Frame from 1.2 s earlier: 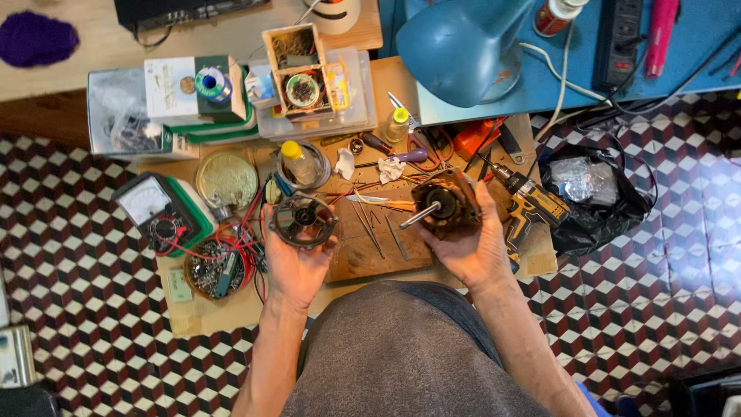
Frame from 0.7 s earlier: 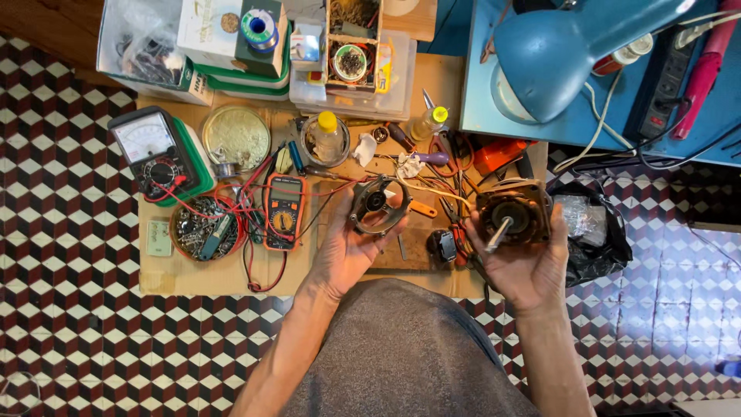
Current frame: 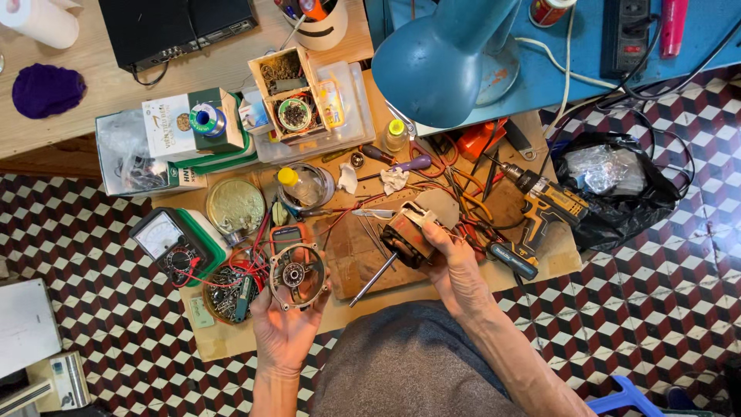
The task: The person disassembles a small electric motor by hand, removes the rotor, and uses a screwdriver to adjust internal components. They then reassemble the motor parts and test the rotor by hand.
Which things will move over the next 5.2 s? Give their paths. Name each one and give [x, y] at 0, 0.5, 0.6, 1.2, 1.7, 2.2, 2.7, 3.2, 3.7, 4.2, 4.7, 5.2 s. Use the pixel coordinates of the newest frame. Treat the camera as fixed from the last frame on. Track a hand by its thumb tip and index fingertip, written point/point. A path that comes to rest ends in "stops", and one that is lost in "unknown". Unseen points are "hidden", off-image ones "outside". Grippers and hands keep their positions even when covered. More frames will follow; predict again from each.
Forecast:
round metal motor end cover: [298, 276] [299, 280] [294, 280] [282, 295] [298, 277] [330, 268] [332, 270] [332, 269] [335, 270] [334, 273] [345, 266] [356, 256]
electric motor body with shaft: [412, 235] [413, 226] [410, 225] [396, 227] [406, 212] [403, 211] [398, 215] [397, 216] [398, 219] [397, 223] [406, 223] [419, 222]
left hand: [265, 287]/[288, 256] [272, 297]/[283, 266] [269, 300]/[279, 267] [265, 315]/[266, 279] [276, 306]/[285, 268] [312, 298]/[321, 250] [313, 299]/[323, 250] [318, 300]/[324, 251] [333, 304]/[317, 245] [341, 291]/[306, 242] [367, 296]/[326, 242] [378, 286]/[335, 228]
right hand: [433, 228]/[416, 219] [425, 220]/[420, 206] [421, 218]/[420, 202] [394, 216]/[407, 202] [417, 193]/[407, 184] [420, 197]/[412, 186] [414, 203]/[408, 194] [410, 206]/[406, 197] [410, 208]/[409, 195] [412, 212]/[408, 203] [425, 212]/[413, 202] [438, 209]/[428, 199]

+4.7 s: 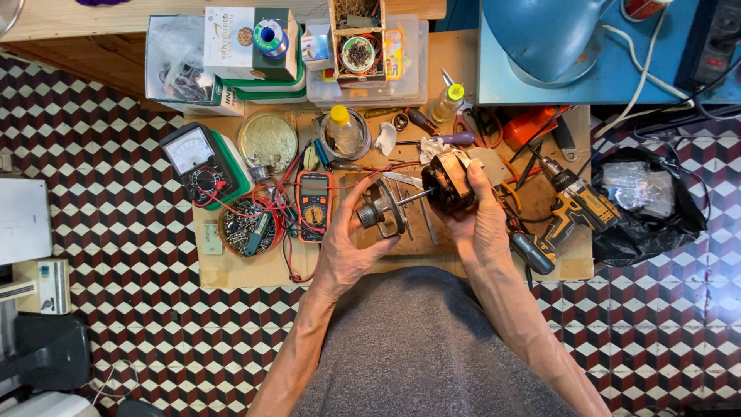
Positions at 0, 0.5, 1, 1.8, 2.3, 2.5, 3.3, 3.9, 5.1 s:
round metal motor end cover: [382, 208] [396, 200] [398, 197] [417, 192] [434, 188] [435, 187] [428, 187] [470, 170] [492, 190]
electric motor body with shaft: [450, 181] [462, 183] [464, 183] [457, 182] [464, 180] [465, 180] [460, 178] [499, 170] [519, 185]
left hand: [398, 243]/[368, 180] [413, 234]/[380, 168] [416, 231]/[384, 163] [433, 227]/[390, 154] [448, 224]/[410, 160] [450, 222]/[415, 160] [440, 219]/[409, 162] [396, 211]/[397, 228] [444, 132]/[426, 101]
right hand: [477, 171]/[460, 162] [489, 171]/[476, 163] [491, 171]/[477, 163] [484, 170]/[467, 163] [487, 167]/[467, 161] [489, 168]/[468, 162] [487, 167]/[466, 161] [529, 162]/[504, 154] [546, 171]/[522, 165]

